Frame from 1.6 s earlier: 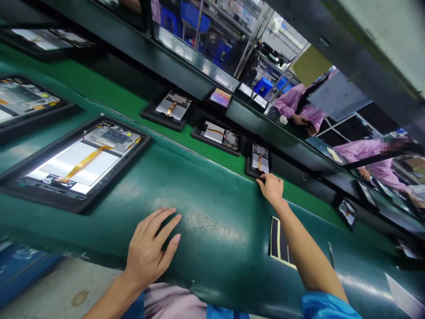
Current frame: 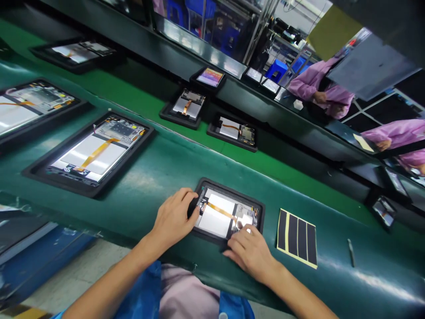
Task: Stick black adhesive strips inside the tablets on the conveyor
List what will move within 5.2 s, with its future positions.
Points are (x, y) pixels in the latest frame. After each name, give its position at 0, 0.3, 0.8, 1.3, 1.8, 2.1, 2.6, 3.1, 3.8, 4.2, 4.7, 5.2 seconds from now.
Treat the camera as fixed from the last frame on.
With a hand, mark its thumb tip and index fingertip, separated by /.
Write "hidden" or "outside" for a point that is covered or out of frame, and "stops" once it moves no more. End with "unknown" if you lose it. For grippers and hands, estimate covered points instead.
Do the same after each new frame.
left hand: (194, 205)/(196, 199) (198, 210)/(197, 207) (195, 207)/(196, 208) (195, 226)/(204, 214) (196, 227)/(204, 213) (195, 227)/(203, 213) (195, 230)/(203, 214) (195, 230)/(202, 214) (196, 231)/(202, 214) (196, 231)/(202, 214) (196, 232)/(203, 214) (186, 220)/(195, 207)
right hand: (227, 247)/(230, 244) (214, 229)/(213, 216) (211, 215)/(207, 215) (209, 218)/(204, 218) (209, 219)/(203, 217) (205, 223)/(201, 215) (202, 228)/(201, 215) (207, 227)/(202, 214) (204, 229)/(201, 215) (209, 224)/(202, 214) (207, 219)/(201, 213) (206, 223)/(202, 213)

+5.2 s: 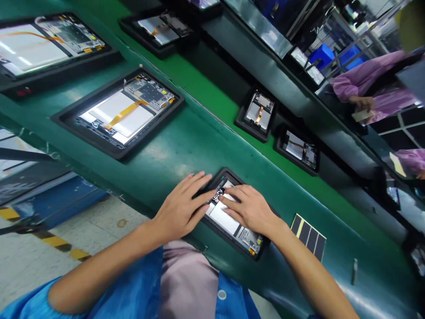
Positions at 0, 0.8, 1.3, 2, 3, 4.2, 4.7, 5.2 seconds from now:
left hand: (205, 203)/(216, 193) (216, 193)/(226, 177) (217, 193)/(224, 176) (217, 193)/(222, 176) (290, 241)/(293, 225) stops
right hand: (224, 211)/(220, 199) (239, 246)/(234, 233) (233, 248)/(232, 235) (237, 244)/(236, 232) (305, 221)/(297, 218) (304, 217)/(298, 220) (318, 222)/(312, 224) (305, 218)/(300, 221)

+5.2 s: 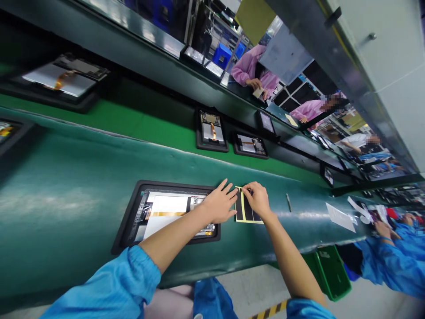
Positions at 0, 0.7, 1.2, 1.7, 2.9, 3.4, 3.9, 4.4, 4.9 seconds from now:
open tablet in black tray: (173, 214) (173, 214) (173, 214) (169, 216) (152, 216) (175, 127) (197, 121) stops
open tablet in black tray: (211, 129) (211, 129) (211, 129) (211, 129) (211, 129) (211, 129) (235, 138) (232, 138) (185, 177)
short black adhesive strip: (240, 194) (240, 194) (234, 192) (142, 217) (143, 213) hidden hidden hidden hidden
left hand: (238, 212)/(238, 197) (238, 212)/(237, 198) (238, 242)/(237, 233) (134, 256)/(142, 245) (128, 234)/(128, 204) (112, 238)/(114, 211) (113, 236)/(118, 210) (108, 237)/(117, 214) (115, 239)/(121, 221)
right hand: (244, 187)/(243, 191) (246, 185)/(245, 190) (233, 187)/(233, 192) (151, 217)/(150, 221) (183, 243)/(177, 234) (192, 148)/(192, 142) (236, 158)/(237, 155) (227, 153)/(228, 152) (213, 182)/(202, 176)

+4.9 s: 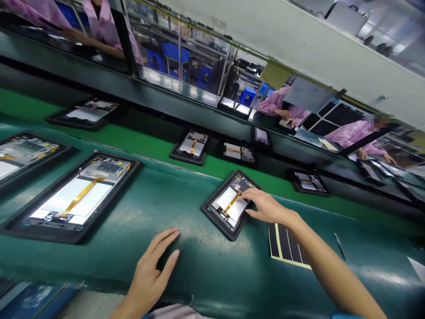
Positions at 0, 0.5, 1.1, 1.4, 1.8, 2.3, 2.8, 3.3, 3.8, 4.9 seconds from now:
open tablet in black tray: (231, 203) (229, 207) (212, 236) (211, 239) (211, 237) (211, 238) stops
left hand: (175, 249)/(179, 234) (181, 243)/(185, 232) (181, 235)/(182, 231) (182, 236)/(182, 237) (181, 232)/(183, 234) (183, 256)/(192, 238) (186, 259)/(194, 236) (188, 261)/(193, 237) (191, 262)/(193, 236) (187, 264)/(191, 238)
right hand: (247, 209)/(237, 202) (240, 225)/(240, 223) (202, 270)/(202, 265) (197, 244)/(196, 243) (198, 239)/(197, 242) (197, 240)/(195, 244) (198, 239)/(196, 243) (197, 240)/(195, 244) (198, 240)/(195, 244) (194, 251)/(189, 239)

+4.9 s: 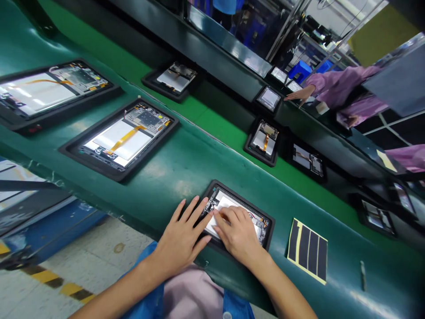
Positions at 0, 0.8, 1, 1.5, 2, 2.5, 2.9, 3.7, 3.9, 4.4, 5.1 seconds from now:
black adhesive strip: (293, 245) (293, 245) (293, 245) (293, 245) (293, 245) (293, 245) (293, 245) (303, 242) (314, 251) (356, 278) (355, 282)
left hand: (207, 233)/(214, 212) (206, 232)/(214, 210) (206, 232)/(213, 211) (206, 232)/(214, 211) (205, 230)/(214, 211) (234, 240)/(242, 217) (287, 270)/(289, 248) (292, 265)/(292, 243) (292, 266)/(293, 244) (290, 265)/(292, 244) (335, 305)/(355, 271)
right hand: (216, 225)/(213, 212) (221, 214)/(215, 208) (214, 201)/(215, 189) (213, 204)/(213, 188) (253, 210)/(251, 201) (310, 233)/(305, 233) (299, 225)/(297, 226) (315, 244)/(311, 246) (328, 254)/(323, 256) (365, 283)/(360, 284) (360, 293)/(355, 294)

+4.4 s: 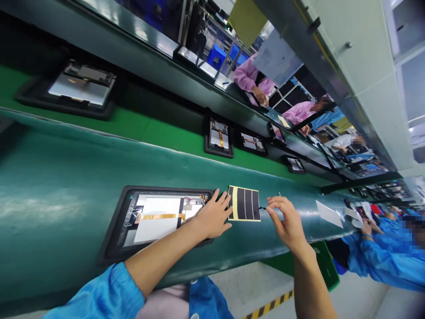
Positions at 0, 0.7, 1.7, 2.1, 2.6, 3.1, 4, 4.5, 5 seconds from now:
open tablet in black tray: (161, 220) (161, 220) (165, 219) (170, 216) (168, 217) (162, 217) (199, 137) (212, 129) (212, 129)
open tablet in black tray: (219, 136) (219, 136) (219, 136) (219, 136) (219, 136) (219, 136) (219, 136) (244, 145) (241, 153)
black adhesive strip: (263, 208) (253, 213) (149, 229) (137, 215) (138, 213) (135, 216) hidden hidden hidden
small black adhesive piece: hidden hidden (85, 240) hidden hidden hidden (38, 267) hidden hidden
left hand: (233, 225)/(232, 208) (245, 238)/(257, 204) (86, 242)/(107, 219) (120, 252)/(129, 230) (135, 244)/(141, 218) (133, 232)/(137, 212) (51, 267)/(76, 245) unknown
right hand: (269, 208)/(267, 210) (257, 218)/(255, 221) (158, 224)/(157, 229) (141, 218)/(142, 222) (143, 215)/(143, 217) (162, 246)/(161, 232) (208, 155)/(207, 150) (247, 165)/(247, 161) (241, 165)/(242, 165)

